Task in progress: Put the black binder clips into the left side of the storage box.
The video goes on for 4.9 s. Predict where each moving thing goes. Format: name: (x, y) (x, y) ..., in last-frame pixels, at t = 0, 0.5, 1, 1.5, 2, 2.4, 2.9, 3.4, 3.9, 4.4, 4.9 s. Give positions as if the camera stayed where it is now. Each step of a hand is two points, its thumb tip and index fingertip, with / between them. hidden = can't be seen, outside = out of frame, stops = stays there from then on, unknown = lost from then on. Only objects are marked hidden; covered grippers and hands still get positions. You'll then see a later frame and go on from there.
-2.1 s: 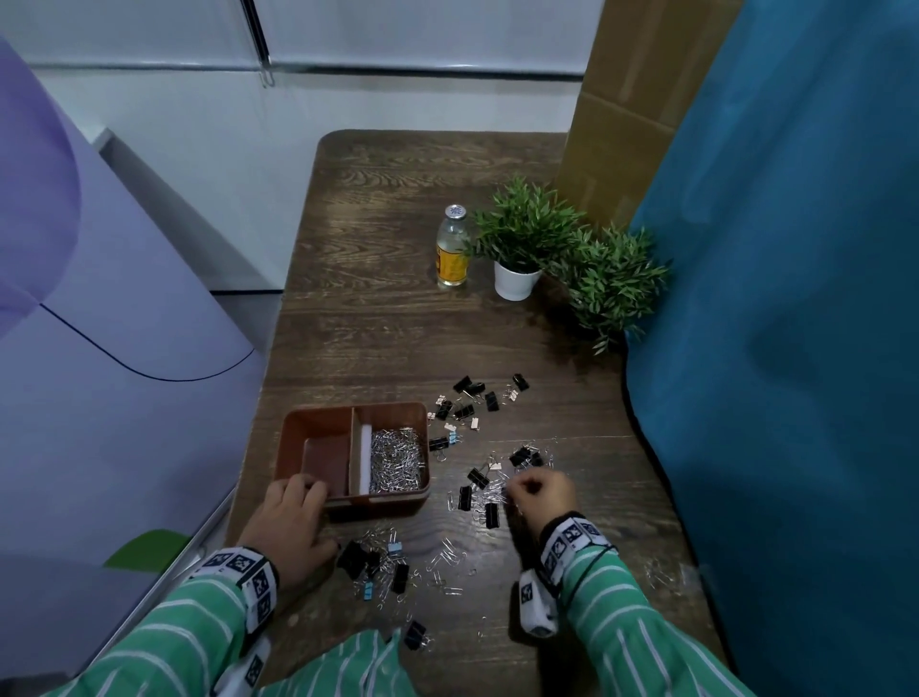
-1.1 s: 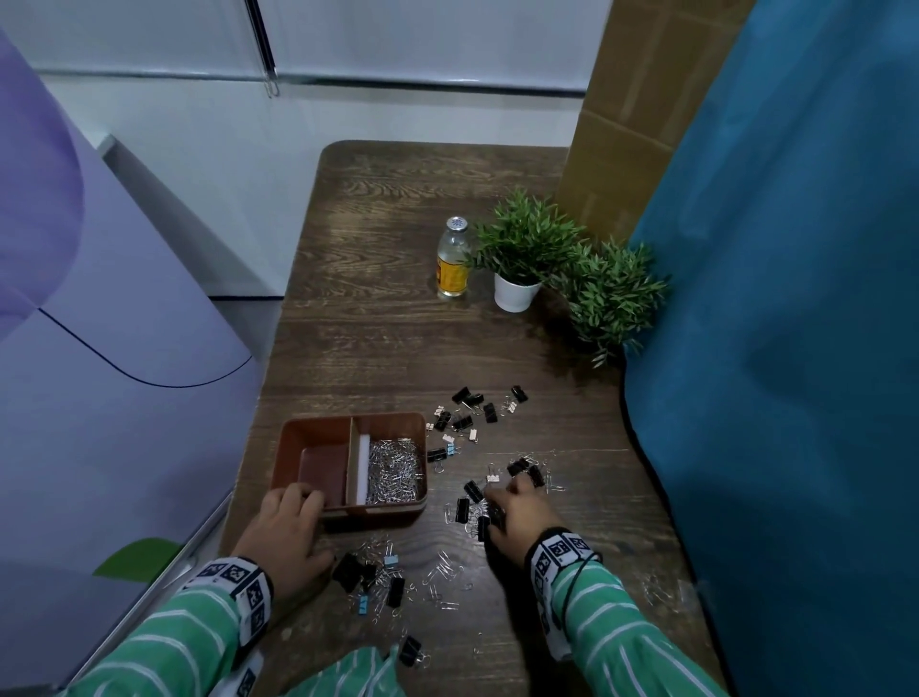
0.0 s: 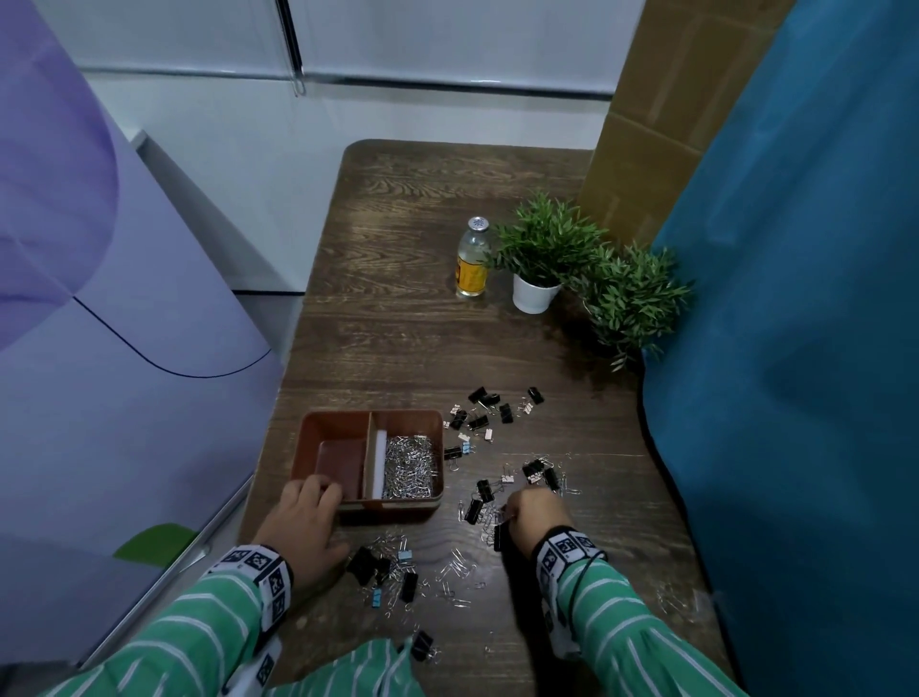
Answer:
small light blue binder clip: hidden hidden hidden hidden (540, 546) (541, 521) (543, 492) stops
bunch of silver paper clips: (507, 512) (488, 466) (414, 444) hidden hidden hidden hidden hidden hidden hidden hidden
right hand: (516, 514)/(509, 513) (486, 473)/(489, 462) (414, 448)/(414, 444) (487, 451)/(483, 447) (533, 569)/(541, 544) (531, 538)/(537, 545) (545, 532)/(551, 522) (521, 532)/(517, 515) (528, 534)/(490, 492) (517, 544)/(509, 532) (547, 540)/(548, 522)

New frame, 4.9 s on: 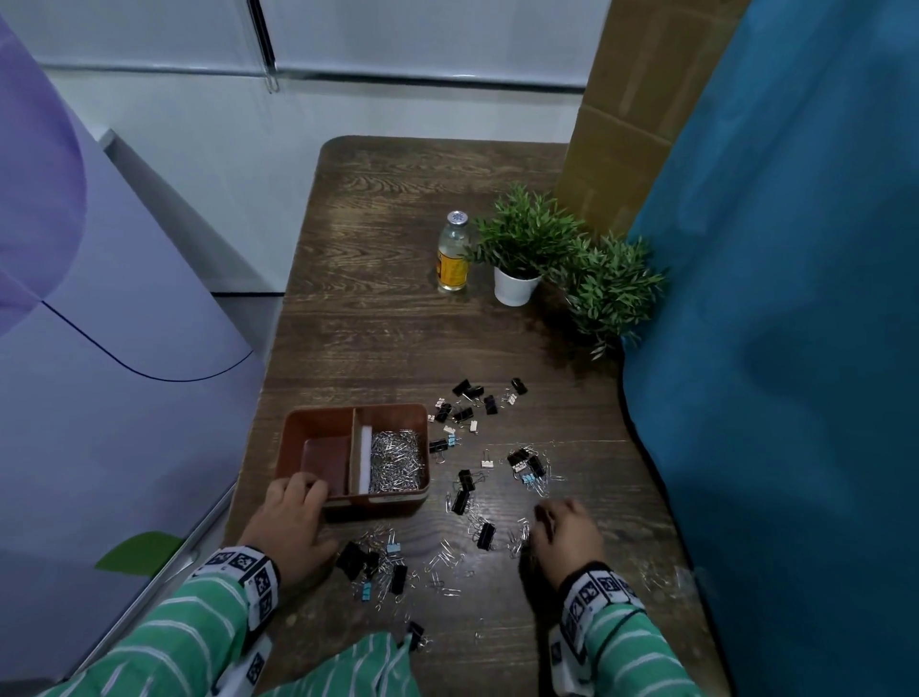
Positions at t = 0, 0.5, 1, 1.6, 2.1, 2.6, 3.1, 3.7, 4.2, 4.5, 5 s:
black binder clip: (485, 536) (485, 536) (485, 536) (485, 536) (485, 536) (485, 536) (485, 536) (485, 536) (485, 536) (472, 530) (491, 518)
bunch of silver paper clips: (518, 536) (502, 542) (512, 537) (411, 437) hidden hidden hidden hidden hidden hidden hidden
right hand: (533, 526)/(534, 509) (508, 553)/(504, 550) (520, 548)/(514, 550) (413, 446)/(411, 438) (444, 435)/(440, 432) (514, 604)/(532, 583) (520, 575)/(519, 585) (514, 544)/(505, 536) (493, 562)/(489, 550) (458, 575)/(448, 559) (490, 526)/(492, 518)

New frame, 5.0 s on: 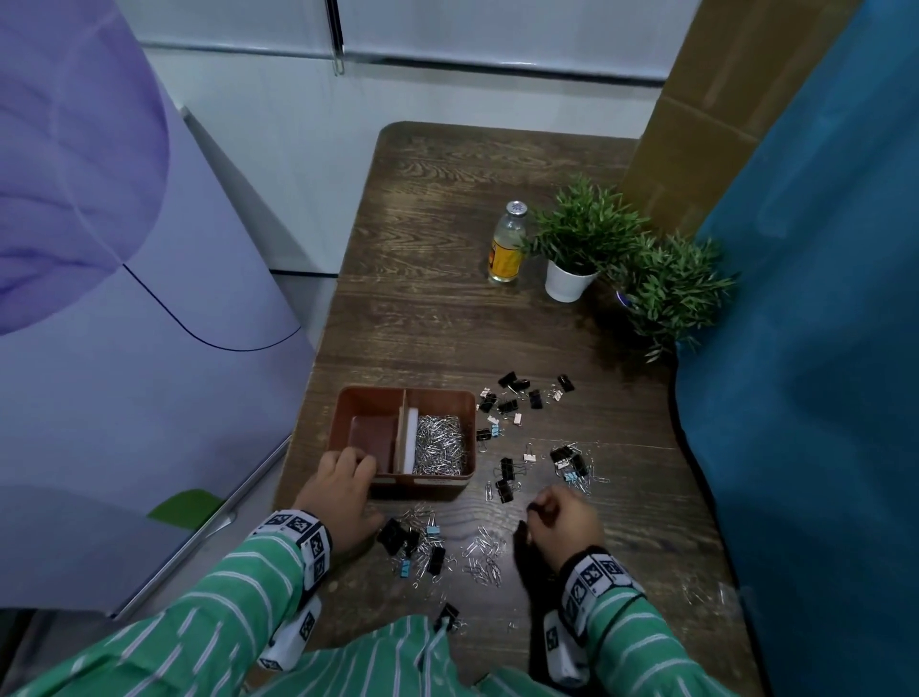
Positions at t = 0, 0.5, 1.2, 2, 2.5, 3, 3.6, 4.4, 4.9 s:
black binder clip: (537, 510) (559, 491) (583, 483) stops
black binder clip: (504, 490) (504, 490) (504, 490) (504, 490) (495, 491) (521, 482) (550, 473) stops
right hand: (530, 519)/(533, 511) (560, 509)/(568, 508) (563, 522)/(555, 510) (533, 504)/(548, 451) (521, 501)/(501, 468) (530, 475)/(529, 484) (502, 507)/(490, 494) (551, 559)/(542, 546) (470, 606)/(475, 532)

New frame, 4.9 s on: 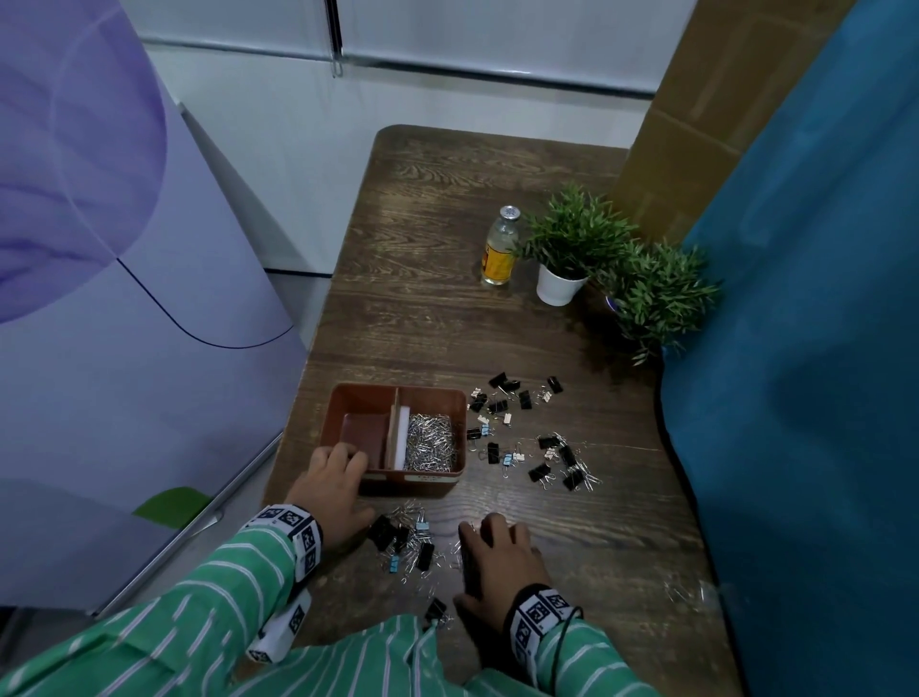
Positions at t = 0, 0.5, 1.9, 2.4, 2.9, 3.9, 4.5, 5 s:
bunch of silver paper clips: (473, 552) (473, 552) (473, 552) (473, 552) (473, 552) (463, 545) (458, 553) (452, 553)
right hand: (457, 601)/(464, 528) (478, 570)/(480, 555) (560, 593)/(566, 563) (487, 591)/(489, 583) (497, 629)/(505, 625) (462, 555)/(478, 509) (472, 548)/(467, 546) (457, 564)/(459, 541)

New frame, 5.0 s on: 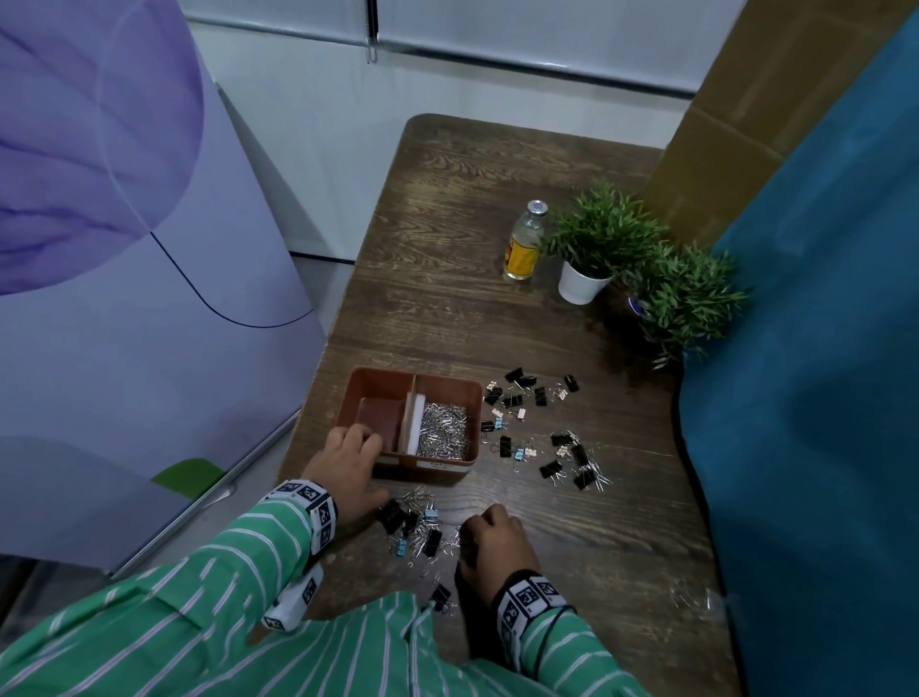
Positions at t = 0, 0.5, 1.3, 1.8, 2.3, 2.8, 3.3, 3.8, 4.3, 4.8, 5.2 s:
bunch of silver paper clips: (459, 542) (462, 540) (475, 519) (456, 413) hidden hidden hidden hidden hidden hidden hidden
left hand: (387, 492)/(379, 451) (387, 492)/(378, 453) (387, 493)/(378, 452) (387, 493)/(380, 451) (386, 497)/(376, 456) (386, 496)/(378, 454) (387, 495)/(378, 455) (385, 496)/(378, 453) (383, 496)/(378, 453) (391, 497)/(400, 429) (467, 563)/(471, 542)
right hand: (464, 553)/(467, 531) (465, 547)/(469, 541) (477, 535)/(483, 532) (455, 423)/(460, 411) (498, 591)/(500, 566) (482, 565)/(489, 558) (481, 555)/(484, 559) (484, 510)/(491, 514) (509, 452)/(506, 452) (495, 528)/(496, 531) (500, 531)/(497, 523)

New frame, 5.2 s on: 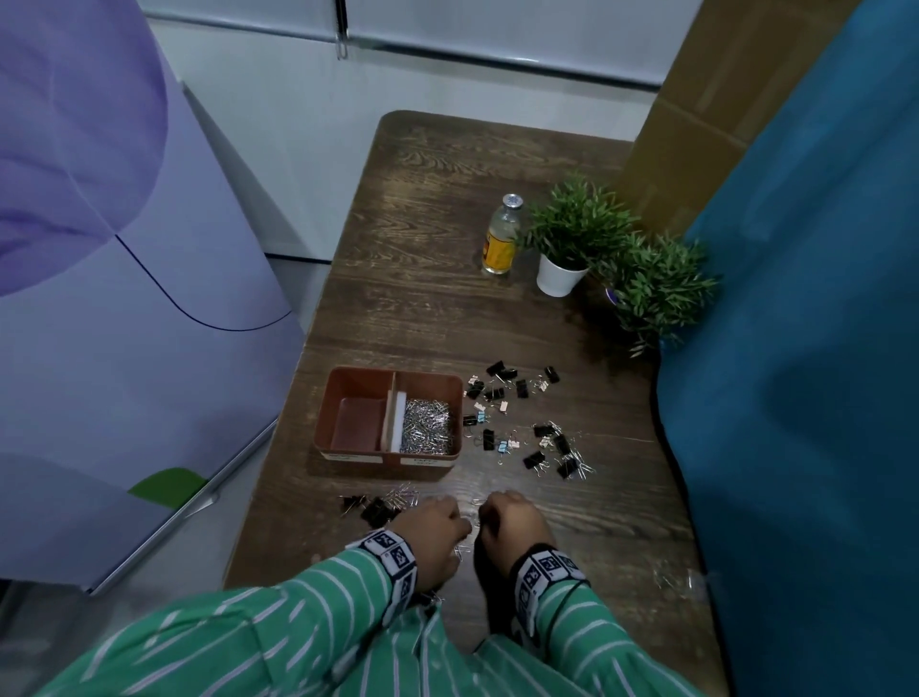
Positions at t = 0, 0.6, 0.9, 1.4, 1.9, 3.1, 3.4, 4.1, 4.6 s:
black binder clip: (416, 539) (416, 539) (416, 539) (416, 539) (416, 539) (405, 517) (452, 505) (463, 508) (463, 508)
black binder clip: (428, 591) (428, 591) (428, 591) (428, 591) (428, 591) (428, 591) (440, 584) (469, 566) (504, 479)
left hand: (453, 556)/(457, 535) (430, 566)/(434, 556) (452, 546)/(454, 535) (439, 549)/(429, 537) (441, 406)/(422, 411) (408, 533)/(398, 516) (445, 515)/(447, 495) (418, 587)/(438, 552) (390, 584)/(384, 560)
right hand: (485, 523)/(482, 515) (488, 528)/(492, 531) (507, 517)/(509, 525) (455, 411)/(453, 413) (461, 544)/(453, 523) (430, 558)/(426, 555) (417, 580)/(435, 554) (442, 585)/(475, 566) (421, 589)/(437, 559)

